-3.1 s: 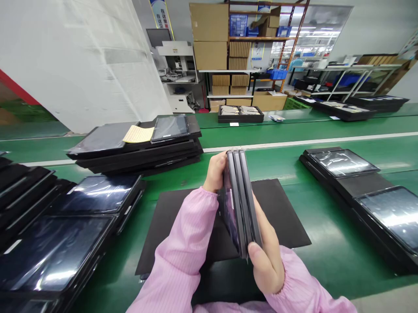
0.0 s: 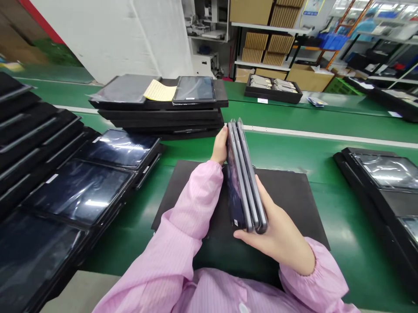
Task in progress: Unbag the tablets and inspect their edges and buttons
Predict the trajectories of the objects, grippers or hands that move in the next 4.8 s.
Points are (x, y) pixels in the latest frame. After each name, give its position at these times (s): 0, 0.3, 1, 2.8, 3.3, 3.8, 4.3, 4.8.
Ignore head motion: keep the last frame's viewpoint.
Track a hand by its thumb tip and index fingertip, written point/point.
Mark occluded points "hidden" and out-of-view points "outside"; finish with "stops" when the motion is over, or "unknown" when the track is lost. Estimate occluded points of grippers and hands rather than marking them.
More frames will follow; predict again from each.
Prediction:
gray tablet in clear bag: (252, 177) (244, 181) (251, 181) (265, 208) (264, 214) (274, 213) (281, 193) (287, 191)
gray tablet in clear bag: (245, 177) (238, 181) (243, 182) (255, 208) (254, 213) (264, 213) (272, 192) (279, 190)
gray tablet in clear bag: (236, 179) (231, 183) (235, 185) (244, 209) (245, 214) (251, 213) (261, 191) (268, 188)
right hand: (238, 227)/(253, 171) (243, 239)/(240, 184) (249, 241)/(242, 188) (247, 226)/(255, 178) (241, 226)/(252, 174) (245, 224)/(254, 168) (252, 202)/(266, 159) (257, 186)/(292, 143)

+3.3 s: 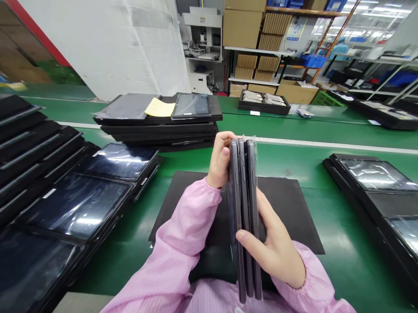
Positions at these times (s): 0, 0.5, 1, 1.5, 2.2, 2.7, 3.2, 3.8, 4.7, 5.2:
gray tablet in clear bag: (254, 216) (262, 215) (268, 196) (274, 194) (275, 203) (286, 206) (282, 205) (274, 203) (295, 215) (293, 215)
gray tablet in clear bag: (246, 216) (254, 215) (261, 196) (267, 194) (268, 201) (279, 205) (274, 203) (267, 202) (287, 214) (285, 213)
gray tablet in clear bag: (237, 217) (242, 216) (251, 196) (257, 193) (261, 199) (271, 203) (266, 202) (259, 201) (276, 211) (275, 211)
left hand: (222, 149)/(235, 141) (228, 145)/(238, 140) (256, 135)/(267, 133) (266, 133)/(277, 137) (290, 174)/(292, 140) (294, 184)/(297, 150) (290, 181)/(293, 148) (282, 179)/(289, 147) (307, 189)/(304, 164) (303, 180)/(302, 162)
right hand: (235, 229)/(243, 181) (239, 227)/(245, 175) (245, 207)/(255, 167) (249, 192)/(276, 152) (278, 181)/(292, 152) (287, 174)/(293, 153) (281, 178)/(289, 150) (272, 181)/(283, 151) (298, 178)/(303, 173) (294, 180)/(302, 167)

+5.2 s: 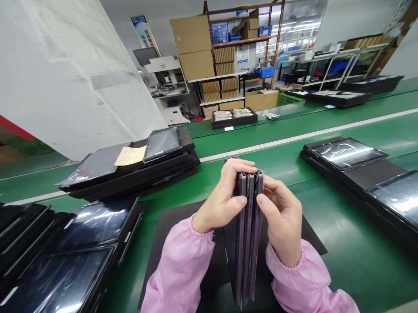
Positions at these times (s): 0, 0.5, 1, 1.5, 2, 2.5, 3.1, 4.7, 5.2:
gray tablet in clear bag: (256, 235) (251, 239) (248, 241) (249, 241) (238, 239) (192, 229) (198, 228) (186, 226) (192, 230)
gray tablet in clear bag: (248, 236) (243, 239) (241, 241) (242, 241) (230, 239) hidden hidden hidden hidden
gray tablet in clear bag: (238, 237) (235, 240) (232, 243) (233, 242) (223, 240) hidden hidden hidden hidden
left hand: (252, 198)/(254, 176) (247, 197)/(249, 179) (250, 199)/(247, 179) (247, 198)/(248, 179) (238, 198)/(233, 178) (144, 232)/(172, 201) (193, 272)/(194, 243) (191, 260)/(188, 249) (189, 260)/(188, 249)
right hand: (254, 196)/(254, 182) (249, 199)/(251, 180) (248, 200)/(248, 182) (247, 200)/(247, 183) (242, 192)/(238, 175) (204, 200)/(211, 212) (218, 213)/(229, 213) (194, 252)/(198, 263) (225, 233)/(226, 230)

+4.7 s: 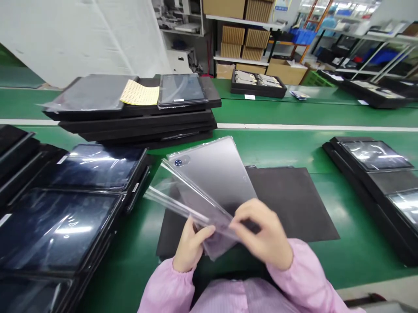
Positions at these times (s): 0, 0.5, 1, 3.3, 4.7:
gray tablet in clear bag: (214, 191) (216, 195) (261, 197) (287, 202) (287, 202)
gray tablet in clear bag: hidden hidden (204, 208) (222, 205) (290, 213)
gray tablet in clear bag: hidden hidden hidden (181, 185) (174, 194)
left hand: (215, 224)/(207, 212) (214, 223)/(207, 212) (211, 218)/(205, 211) (205, 244)/(203, 226) (163, 215)/(166, 211)
right hand: (232, 220)/(235, 230) (252, 206)/(250, 203) (305, 206)/(295, 206) outside (318, 223)/(314, 204)

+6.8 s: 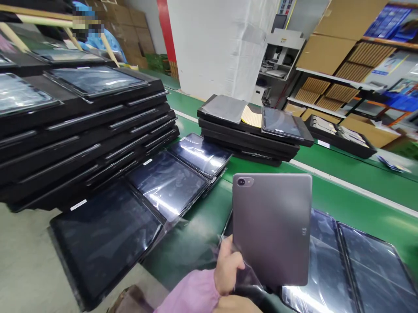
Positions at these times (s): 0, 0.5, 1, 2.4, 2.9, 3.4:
gray tablet in clear bag: (379, 274) (379, 274) (379, 274) (378, 292) (370, 291) (396, 305)
gray tablet in clear bag: (323, 261) (323, 261) (323, 261) (307, 257) (306, 257) (312, 259)
gray tablet in clear bag: hidden (267, 218) (268, 226) (254, 231) (258, 230) (260, 234)
black foam tray: (274, 294) (274, 294) (274, 294) (271, 247) (268, 247) (273, 246)

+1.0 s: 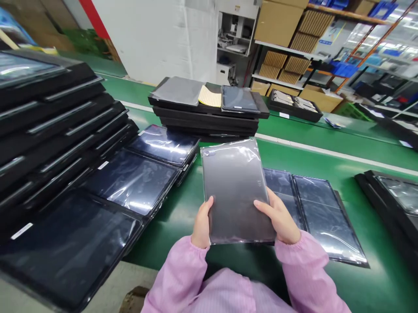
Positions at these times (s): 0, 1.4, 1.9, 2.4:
gray tablet in clear bag: (327, 217) (335, 215) (336, 216) (344, 220)
gray tablet in clear bag: (284, 196) (274, 208) (273, 208) (278, 208)
gray tablet in clear bag: (235, 193) (227, 201) (231, 200) (233, 202)
black foam tray: (278, 239) (266, 211) (265, 212) (270, 211)
left hand: (214, 198)/(213, 199) (208, 191)/(196, 181) unknown
right hand: (254, 200)/(250, 186) (349, 220)/(344, 216) (352, 226)/(339, 211) (344, 218)/(342, 226)

